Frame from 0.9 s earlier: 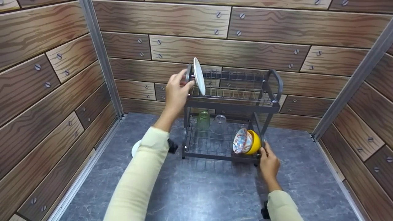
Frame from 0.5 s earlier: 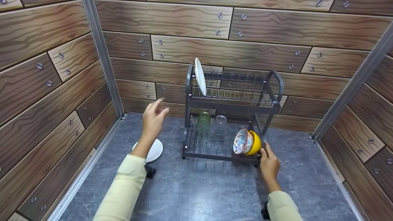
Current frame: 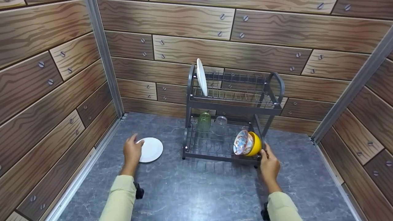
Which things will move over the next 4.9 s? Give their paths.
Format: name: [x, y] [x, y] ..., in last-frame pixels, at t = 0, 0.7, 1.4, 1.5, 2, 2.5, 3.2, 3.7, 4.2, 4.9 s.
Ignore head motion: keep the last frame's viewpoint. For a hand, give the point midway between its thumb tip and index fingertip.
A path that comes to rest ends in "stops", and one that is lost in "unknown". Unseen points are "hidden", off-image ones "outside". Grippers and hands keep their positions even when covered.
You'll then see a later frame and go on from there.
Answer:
small white plate: [149, 150] [146, 149] [147, 149] [147, 149] [148, 143] [151, 128] [190, 92] [207, 78] [206, 70] [212, 74]
left hand: [148, 140] [142, 155] [144, 153] [144, 152] [144, 145] [149, 129] [181, 95] [194, 81] [197, 75] [210, 76]

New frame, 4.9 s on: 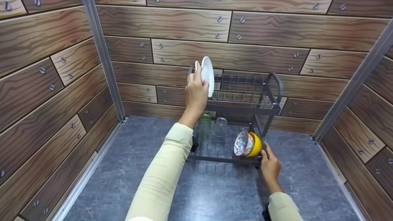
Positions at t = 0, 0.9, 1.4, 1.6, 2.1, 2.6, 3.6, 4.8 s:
left hand: [208, 78] [213, 81] [213, 81] [213, 82] [214, 82] [215, 83] [215, 82] [214, 85]

